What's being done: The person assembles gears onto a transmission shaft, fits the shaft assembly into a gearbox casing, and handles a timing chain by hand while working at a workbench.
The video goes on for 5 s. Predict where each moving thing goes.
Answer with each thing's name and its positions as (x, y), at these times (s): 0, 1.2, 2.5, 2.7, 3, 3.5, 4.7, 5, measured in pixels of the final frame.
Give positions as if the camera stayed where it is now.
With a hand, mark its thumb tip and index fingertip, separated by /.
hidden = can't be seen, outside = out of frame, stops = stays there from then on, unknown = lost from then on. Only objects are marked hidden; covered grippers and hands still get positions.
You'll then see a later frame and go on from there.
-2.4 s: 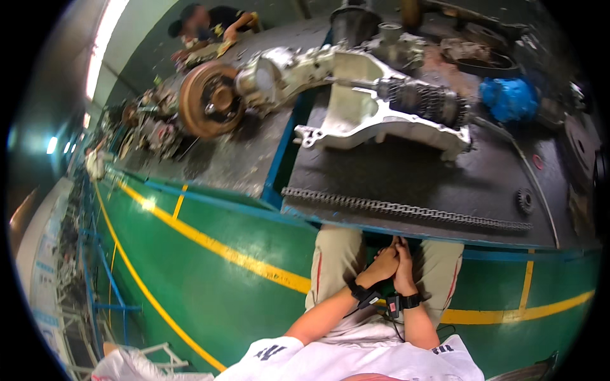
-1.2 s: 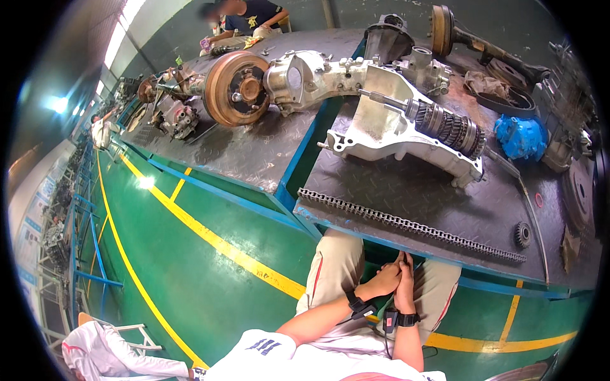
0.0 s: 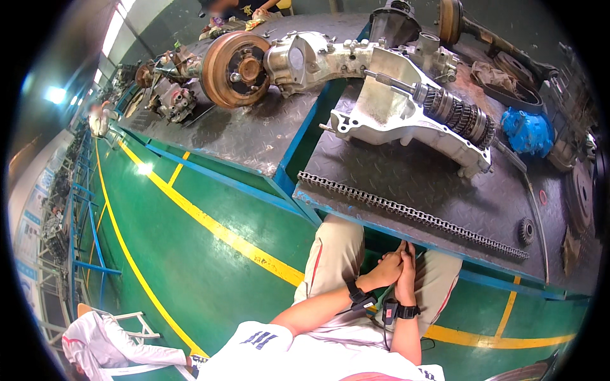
left hand: (404, 259)/(403, 242) (401, 261)/(401, 246) (394, 262)/(397, 242) (399, 261)/(403, 241) (398, 263)/(404, 247) (398, 268)/(405, 252) (231, 288)/(270, 245) (227, 335)/(218, 256)
right hand: (402, 254)/(404, 241) (401, 254)/(402, 241) (389, 254)/(392, 242) (396, 254)/(402, 240) (394, 257)/(401, 244) (400, 261)/(406, 248) (495, 313)/(493, 308) (475, 325)/(471, 318)

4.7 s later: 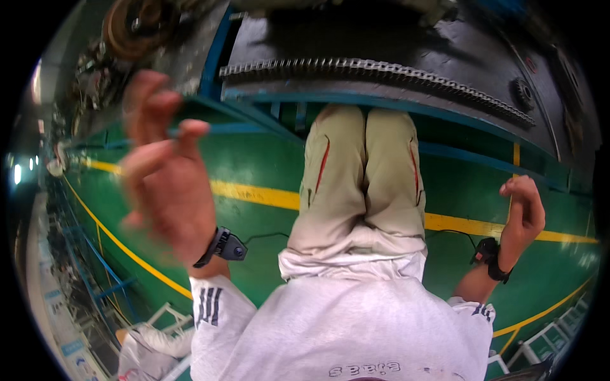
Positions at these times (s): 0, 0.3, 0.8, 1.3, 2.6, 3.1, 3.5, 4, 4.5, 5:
metal timing chain: (386, 70) (386, 70) (386, 70) (386, 70) (394, 72) (393, 70) (386, 68) (386, 68) (388, 55) (388, 62)
left hand: (125, 233)/(131, 149) (123, 301)/(72, 192) (110, 321)/(73, 261) (215, 69)/(221, 49) (224, 81)/(227, 68) (229, 79)/(233, 62) (258, 74)/(260, 59) (369, 69)/(371, 56) (380, 42)/(377, 30) (389, 53)/(387, 43)
right hand: (515, 192)/(512, 184) (494, 208)/(488, 199) (511, 197)/(507, 187) (535, 131)/(534, 117) (523, 124)/(526, 117) (517, 122)/(519, 107) (481, 105)/(484, 90) (413, 79)/(414, 70) (415, 48)/(419, 37) (409, 54)/(410, 44)

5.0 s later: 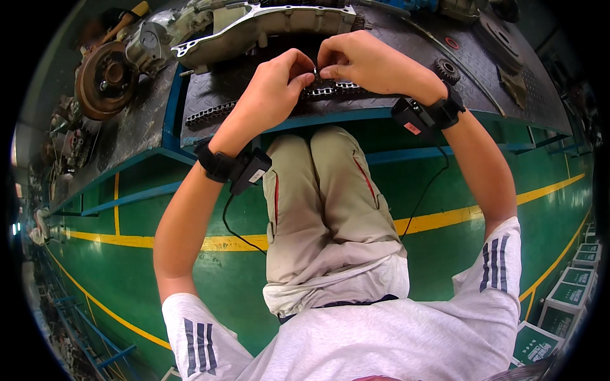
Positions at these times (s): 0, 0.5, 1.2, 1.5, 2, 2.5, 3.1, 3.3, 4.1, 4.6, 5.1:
metal timing chain: (318, 86) (323, 88) (322, 86) (320, 86) (319, 88) (321, 89) (316, 91) (318, 90) (308, 90) (309, 91) (303, 94)
left hand: (310, 75)/(308, 68) (316, 85)/(315, 75) (313, 88)/(310, 72) (312, 93)/(309, 74) (311, 95)/(311, 74) (314, 91)/(314, 71) (303, 94)/(304, 76) (301, 97)/(303, 81) (278, 96)/(277, 84) (251, 102)/(251, 89) (218, 113)/(216, 100)
right hand: (326, 71)/(327, 63) (330, 87)/(327, 75) (333, 84)/(325, 70) (334, 89)/(326, 73) (335, 94)/(328, 79) (334, 86)/(327, 68) (337, 93)/(330, 79) (339, 91)/(334, 76) (339, 97)/(334, 82) (373, 98)/(370, 79) (290, 209)/(281, 201)

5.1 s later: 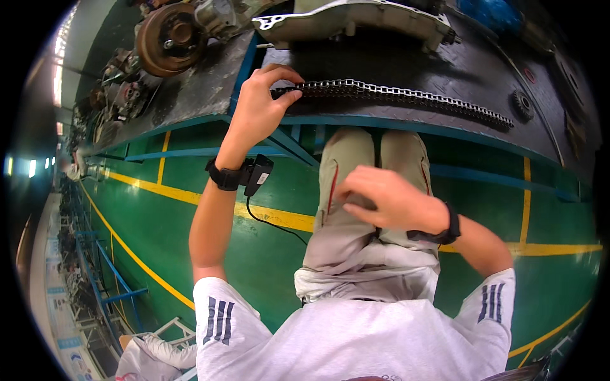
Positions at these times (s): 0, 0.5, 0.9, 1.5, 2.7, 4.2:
metal timing chain: (383, 93) (373, 93) (363, 96) (360, 95) (394, 95) (399, 96)
left hand: (295, 95)/(295, 81) (253, 97)/(255, 82) (244, 99)/(247, 90) (247, 103)/(247, 91) (249, 101)/(251, 89) (250, 98)/(254, 87)
right hand: (351, 207)/(344, 197) (324, 206)/(320, 201) (330, 206)/(326, 201) (451, 111)/(449, 92) (497, 123)/(502, 105) (523, 126)/(526, 117)

